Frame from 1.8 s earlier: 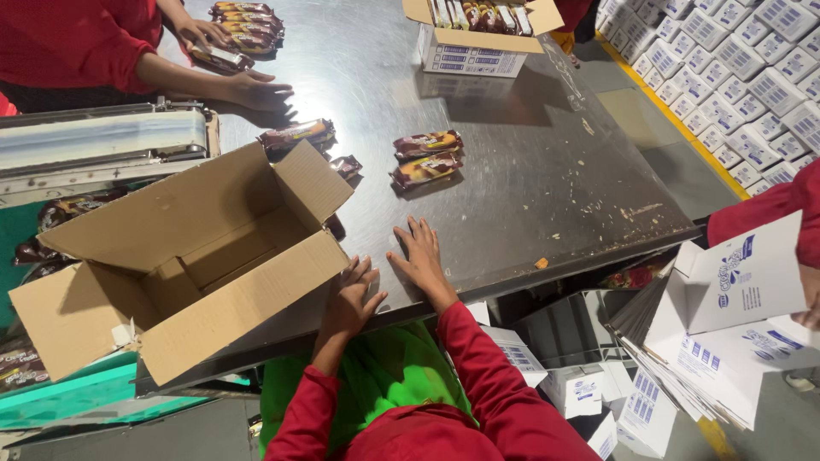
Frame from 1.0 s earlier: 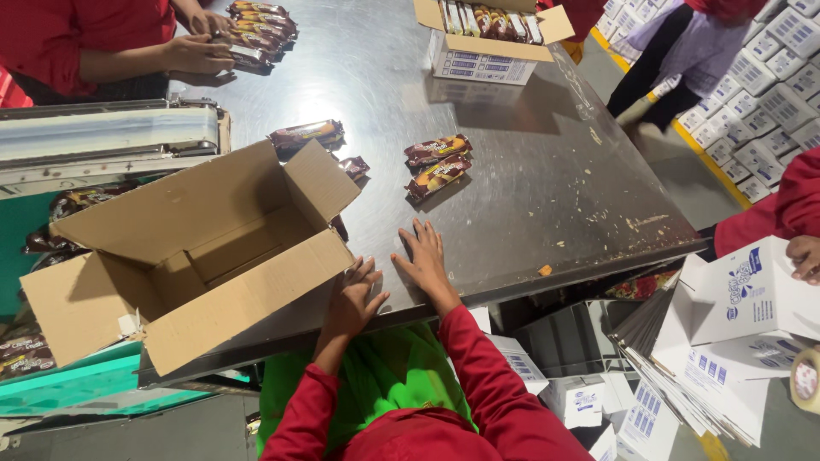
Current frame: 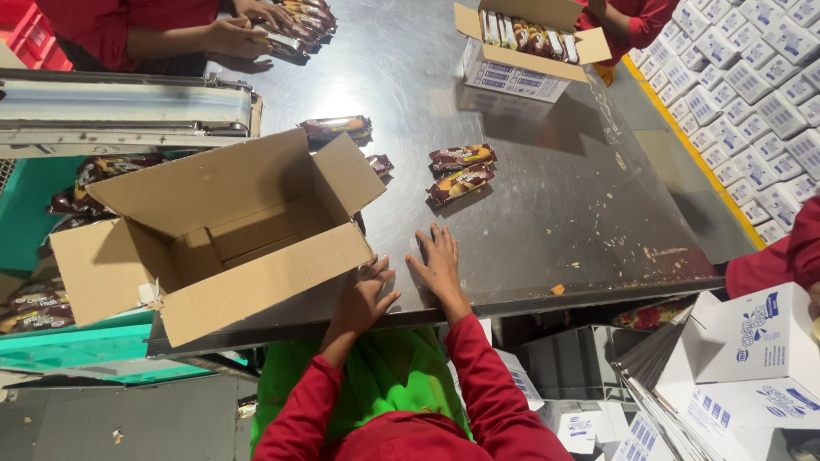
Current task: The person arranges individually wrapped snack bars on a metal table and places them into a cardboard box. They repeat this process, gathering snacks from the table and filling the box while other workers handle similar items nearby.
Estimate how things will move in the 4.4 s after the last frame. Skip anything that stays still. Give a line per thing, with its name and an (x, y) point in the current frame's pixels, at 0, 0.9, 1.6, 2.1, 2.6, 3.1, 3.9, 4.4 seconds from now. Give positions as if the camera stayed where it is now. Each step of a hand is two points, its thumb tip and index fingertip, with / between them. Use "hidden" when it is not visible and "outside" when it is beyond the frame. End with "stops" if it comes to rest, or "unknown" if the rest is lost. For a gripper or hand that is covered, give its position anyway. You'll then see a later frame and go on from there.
row of brown snack packs: (461, 173) (461, 173) (461, 173) (461, 173) (461, 173) (474, 164) (486, 159) (455, 206)
left hand: (398, 294)/(393, 272) (398, 293)/(392, 272) (398, 292)/(393, 270) (398, 293)/(393, 271) (402, 255)/(385, 218) (392, 157)/(365, 147) (367, 109)/(327, 101) (439, 159)/(413, 170)
right hand: (408, 258)/(418, 233) (407, 257)/(418, 231) (408, 257)/(419, 231) (409, 258)/(419, 232) (407, 256)/(419, 231) (447, 194)/(478, 171) (466, 164)/(474, 155) (482, 210)/(471, 188)

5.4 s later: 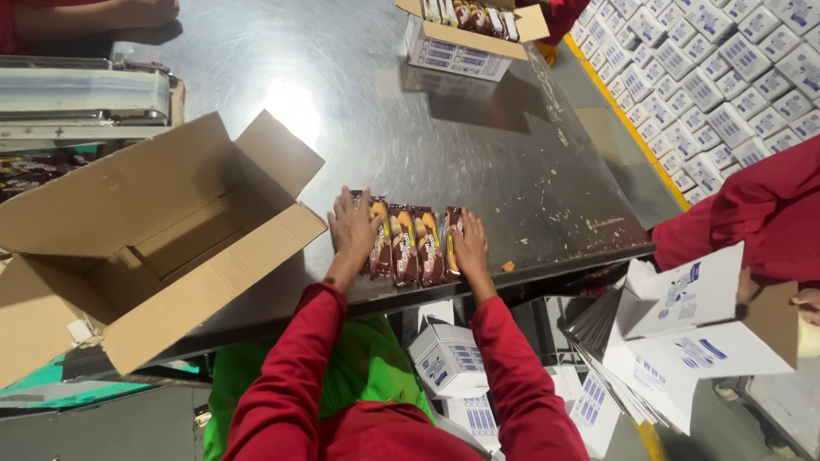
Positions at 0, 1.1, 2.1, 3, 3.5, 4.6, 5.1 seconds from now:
row of brown snack packs: (407, 241) (390, 254) stops
small orange biscuit piece: (507, 266) (507, 266) (493, 233) (484, 232) (484, 235) (524, 245) (530, 241)
left hand: (383, 215)/(365, 185) (349, 249)/(334, 224) (330, 271)/(324, 255) stops
right hand: (452, 225)/(464, 206) (452, 238)/(465, 213) (497, 228)/(496, 221) (482, 233)/(481, 229) (484, 237)/(484, 231) (526, 248)/(525, 241) (529, 244)/(529, 239)

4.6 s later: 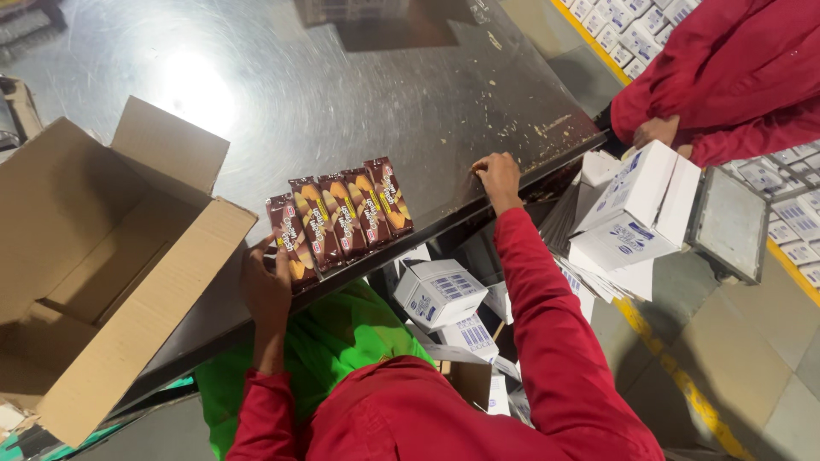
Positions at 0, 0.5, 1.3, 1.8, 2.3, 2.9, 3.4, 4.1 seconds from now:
small orange biscuit piece: (475, 169) (480, 164) (492, 155) (517, 155) (543, 155) stops
right hand: (478, 172)/(476, 165) (480, 167)/(479, 162) (489, 156)/(491, 151) (494, 157)/(505, 136) (451, 153)/(447, 146) (445, 143)/(442, 140) stops

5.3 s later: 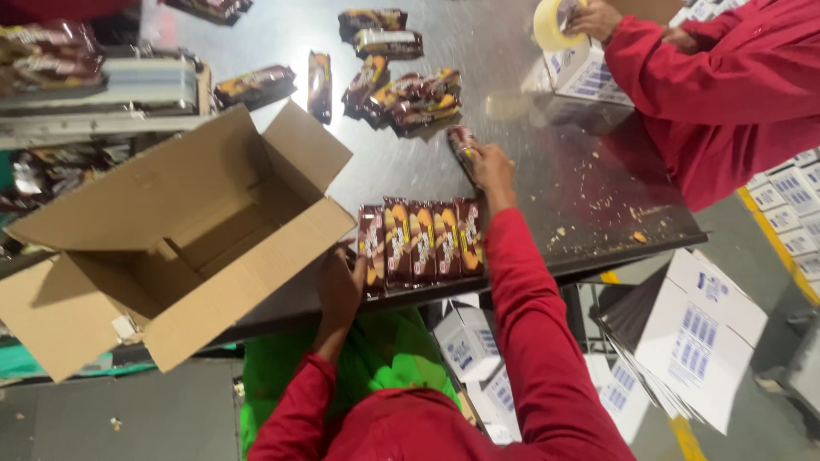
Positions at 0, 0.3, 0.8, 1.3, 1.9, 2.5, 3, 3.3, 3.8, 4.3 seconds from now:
row of brown snack packs: (420, 241) (426, 245) (419, 248) (438, 234) (179, 238) (177, 233) (194, 248) (194, 251) (213, 243) (212, 235)
left hand: (364, 257)/(352, 245) (366, 252)/(356, 253) (383, 243)/(359, 247) (345, 269)/(281, 259) (119, 291)/(27, 301) (127, 292)/(41, 306) (139, 304)/(61, 317) (152, 305)/(81, 317) (183, 278)/(152, 249) (189, 269)/(176, 232)
right hand: (471, 149)/(474, 147) (499, 233)/(503, 217) (464, 238)/(478, 231) (494, 230)/(562, 197) (265, 186)/(276, 144) (250, 189)/(271, 141) (261, 205)/(277, 161) (259, 210)/(275, 172) (246, 227)/(213, 212) (226, 219)/(211, 200)

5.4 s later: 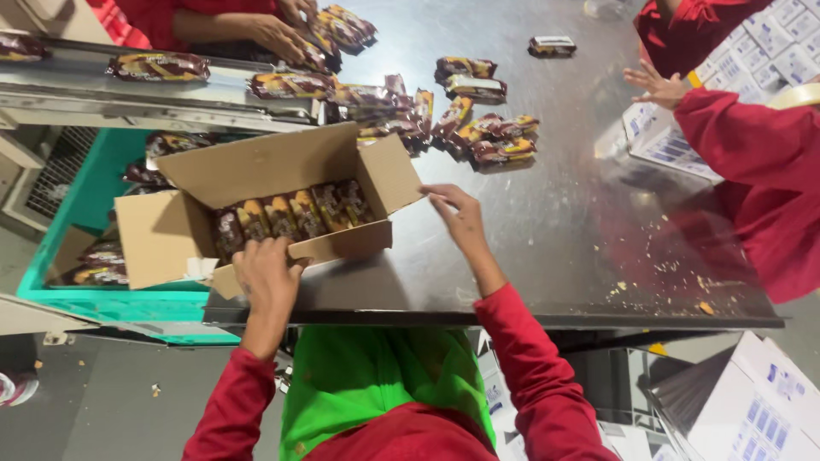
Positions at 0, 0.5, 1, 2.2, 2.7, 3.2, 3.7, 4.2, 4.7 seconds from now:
row of brown snack packs: (495, 138) (506, 134) (483, 116) (467, 267) (459, 264) (477, 250) (469, 268) (479, 267) (472, 266)
brown and yellow snack pack: hidden hidden hidden hidden hidden hidden (527, 171) (558, 259) (565, 251)
left hand: (304, 263)/(288, 246) (463, 223)/(439, 192) (461, 228)/(439, 194) (456, 285)/(438, 247) (437, 274)/(413, 233) (441, 270)/(424, 239) (435, 273)/(419, 251) (438, 263)/(428, 238) (416, 258)/(398, 278)
right hand: (432, 200)/(425, 189) (494, 131)/(526, 119) (448, 103)/(478, 98) (459, 266)/(484, 244) (489, 226)/(499, 211) (381, 164)/(387, 137) (514, 210)/(530, 178) (534, 297)/(549, 282) (539, 255)/(550, 251)

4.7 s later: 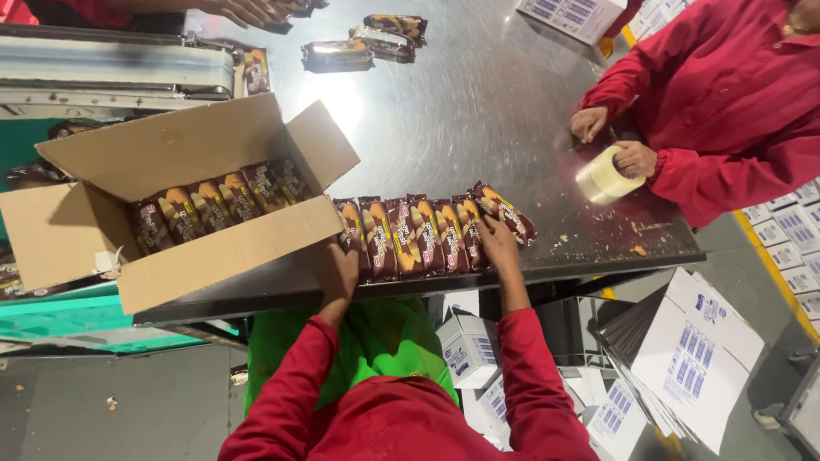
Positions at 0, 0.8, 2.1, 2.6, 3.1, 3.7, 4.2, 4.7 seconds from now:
open brown cardboard box: (186, 202) (186, 202) (186, 202) (186, 202) (186, 202) (224, 214) (207, 217) (207, 217)
row of brown snack packs: (413, 237) (444, 222) (222, 202) (218, 207) (229, 213) stops
brown and yellow snack pack: (505, 214) (505, 214) (505, 214) (505, 214) (505, 214) (505, 214) (457, 225) (451, 230)
left hand: (360, 236)/(344, 258) (360, 244)/(300, 227) (207, 239)/(193, 193) (223, 238)/(202, 189) (187, 254)/(209, 206) (310, 232)/(308, 203) (446, 253)/(455, 213) (446, 233)/(447, 197)
right hand: (478, 220)/(489, 216) (484, 240)/(545, 221) (258, 198)/(267, 178) (242, 210)/(223, 182) (295, 214)/(259, 178) (389, 167)/(397, 131) (457, 245)/(471, 217) (449, 239)/(467, 214)

